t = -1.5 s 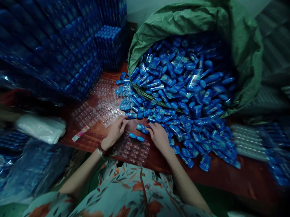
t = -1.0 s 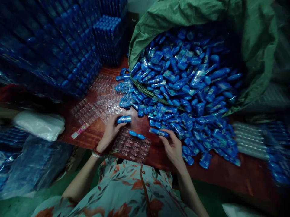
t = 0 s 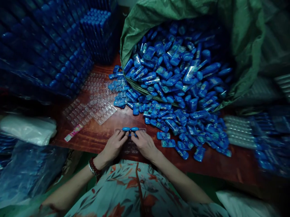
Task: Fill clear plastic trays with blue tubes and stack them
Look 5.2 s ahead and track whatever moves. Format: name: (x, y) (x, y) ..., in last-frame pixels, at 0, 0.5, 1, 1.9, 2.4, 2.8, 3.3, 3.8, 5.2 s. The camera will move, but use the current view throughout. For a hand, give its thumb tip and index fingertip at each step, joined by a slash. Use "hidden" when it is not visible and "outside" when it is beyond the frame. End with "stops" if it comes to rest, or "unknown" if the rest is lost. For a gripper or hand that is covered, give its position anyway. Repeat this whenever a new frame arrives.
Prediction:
blue tube: (127, 133) (133, 126) stops
blue tube: (133, 133) (141, 127) stops
blue tube: (164, 136) (164, 136) (165, 142) (131, 131) stops
blue tube: (168, 143) (168, 144) (169, 146) (140, 132) stops
blue tube: hidden hidden hidden hidden hidden hidden hidden (143, 147) (130, 134)
blue tube: hidden hidden hidden hidden hidden hidden (181, 141) (181, 144) (138, 135)
left hand: (125, 140)/(132, 132) (153, 143)/(157, 138) (160, 140)/(163, 138) (126, 136)/(134, 131) (135, 140)/(143, 136) (173, 151)/(182, 149) (158, 156)/(168, 151) (142, 151)/(146, 147) (165, 135)/(170, 132)
right hand: (134, 138)/(131, 135) (168, 141)/(168, 135) (171, 146)/(170, 143) (144, 135)/(138, 132) (173, 146)/(172, 138) (181, 155)/(184, 145) (181, 142)/(181, 138) (178, 144)/(181, 138) (174, 141)/(176, 138)

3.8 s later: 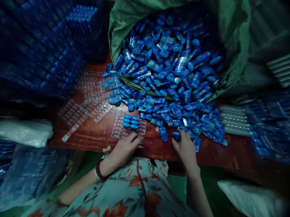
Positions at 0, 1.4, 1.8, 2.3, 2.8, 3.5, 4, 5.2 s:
blue tube: (137, 140) (125, 131) stops
blue tube: (176, 136) (133, 132) stops
blue tube: hidden hidden (161, 124) (123, 137) stops
blue tube: (164, 134) (164, 134) (164, 137) (137, 137) (133, 135) stops
left hand: (137, 145)/(141, 141) (159, 128)/(165, 125) (157, 132)/(161, 126) (121, 141)/(123, 137) (123, 140)/(128, 137) (153, 121)/(155, 113) (152, 136)/(160, 132) (151, 124)/(157, 116)
right hand: (174, 136)/(176, 130) (169, 133)/(171, 130) (163, 137)/(162, 131) (142, 141)/(138, 137) (132, 138)/(129, 137) (167, 126)/(168, 121) (167, 145)/(168, 137) (169, 137)/(169, 134)

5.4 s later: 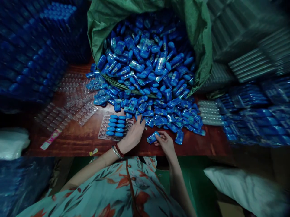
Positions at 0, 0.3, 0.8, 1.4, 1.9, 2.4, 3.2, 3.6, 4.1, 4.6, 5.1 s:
blue tube: (140, 118) (128, 143) (107, 140) (108, 141) (109, 143) (111, 145) stops
blue tube: (153, 137) (150, 138) (120, 141) (118, 140) (118, 143) (121, 144) stops
blue tube: hidden (117, 106) (117, 106) (117, 106) (117, 106) (115, 106) (96, 117) (95, 131) (99, 126) (105, 126) (108, 121)
blue tube: hidden hidden hidden hidden hidden (132, 114) (133, 119) (130, 122) (126, 120) (127, 121) (129, 121)
left hand: (140, 127)/(146, 121) (127, 148)/(132, 140) (105, 144)/(108, 138) (105, 148)/(113, 140) (107, 150)/(114, 142) (114, 109)/(111, 102) (95, 121)/(95, 116) (97, 138)/(96, 128) (96, 127)/(99, 125) (99, 128)/(104, 126) (106, 123)/(108, 118)
right hand: (155, 134)/(157, 133) (153, 136)/(156, 132) (127, 145)/(118, 140) (124, 143)/(118, 140) (123, 147)/(116, 146) (133, 107)/(135, 102) (137, 116)/(139, 113) (133, 124)/(135, 118) (132, 122)/(131, 120) (131, 123)/(131, 123) (132, 122)/(132, 119)

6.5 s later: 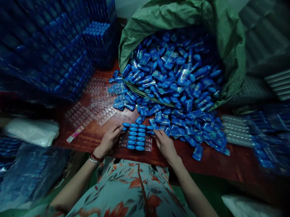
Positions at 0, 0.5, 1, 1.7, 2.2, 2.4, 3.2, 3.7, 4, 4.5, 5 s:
blue tube: hidden hidden hidden (142, 118) (113, 126) (116, 135) (126, 135) stops
blue tube: hidden hidden hidden (158, 125) (157, 142) (151, 140) stops
blue tube: hidden hidden hidden hidden hidden hidden hidden hidden (141, 110) (121, 139) (124, 140)
blue tube: hidden hidden hidden hidden hidden hidden hidden hidden (168, 127) (151, 146) (147, 144)
left hand: (120, 131)/(125, 127) (120, 137)/(126, 132) (123, 135)/(129, 131) (142, 122)/(140, 118) (110, 129)/(110, 124) (113, 138)/(112, 134) (123, 142)/(128, 141) (148, 115)/(153, 112) (137, 113)/(144, 109) (116, 141)/(121, 137) (121, 144)/(128, 140)
right hand: (155, 135)/(151, 130) (157, 138)/(150, 137) (151, 138)/(147, 136) (155, 125)/(158, 124) (160, 145)/(158, 139) (157, 144)/(151, 139) (149, 142)/(146, 139) (156, 118)/(151, 115) (168, 129)/(167, 125) (157, 149)/(150, 143) (150, 147)/(145, 145)

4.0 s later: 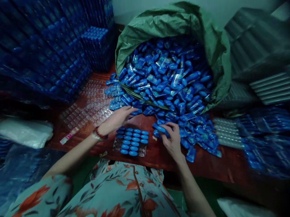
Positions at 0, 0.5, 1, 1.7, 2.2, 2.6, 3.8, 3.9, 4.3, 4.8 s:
blue tube: (135, 112) (115, 140) (118, 142) stops
blue tube: (160, 129) (145, 147) (141, 145) (144, 145) stops
blue tube: hidden hidden hidden (135, 109) (106, 135) (114, 145) (119, 144) stops
blue tube: hidden hidden hidden (152, 125) (152, 151) (145, 148) stops
blue tube: hidden hidden hidden hidden hidden hidden hidden hidden (146, 112) (105, 131)
blue tube: hidden hidden hidden hidden hidden hidden (157, 131) (157, 131) (156, 132) (152, 157)
left hand: (131, 115)/(137, 111) (110, 143)/(115, 139) (115, 145)/(122, 142) (136, 112)/(134, 107) (106, 136)/(106, 131) (110, 147)/(115, 142) (116, 144)/(123, 139) (122, 131)/(127, 127) (142, 115)/(144, 116) (106, 133)/(102, 124)
right hand: (161, 130)/(159, 126) (150, 151)/(144, 144) (144, 148)/(139, 147) (153, 128)/(154, 124) (156, 153)/(154, 149) (151, 154)/(147, 147) (155, 149)/(148, 142) (162, 144)/(154, 135) (155, 134)/(151, 131) (155, 160)/(155, 154)

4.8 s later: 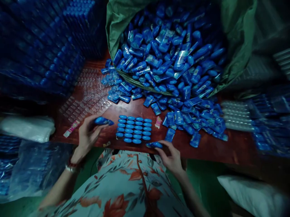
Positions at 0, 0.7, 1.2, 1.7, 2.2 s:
blue tube: (104, 122) (112, 141) (108, 141) (111, 143) (118, 139)
blue tube: (155, 145) (150, 149) (151, 147) (146, 146) (145, 143)
left hand: (105, 124)/(100, 115) (110, 141)/(108, 138) (108, 146)/(109, 140) (106, 151)/(110, 142) (115, 145)/(124, 141)
right hand: (158, 147)/(158, 142) (155, 146)/(157, 143) (156, 149)/(157, 144) (154, 151)/(147, 144) (151, 148)/(140, 142)

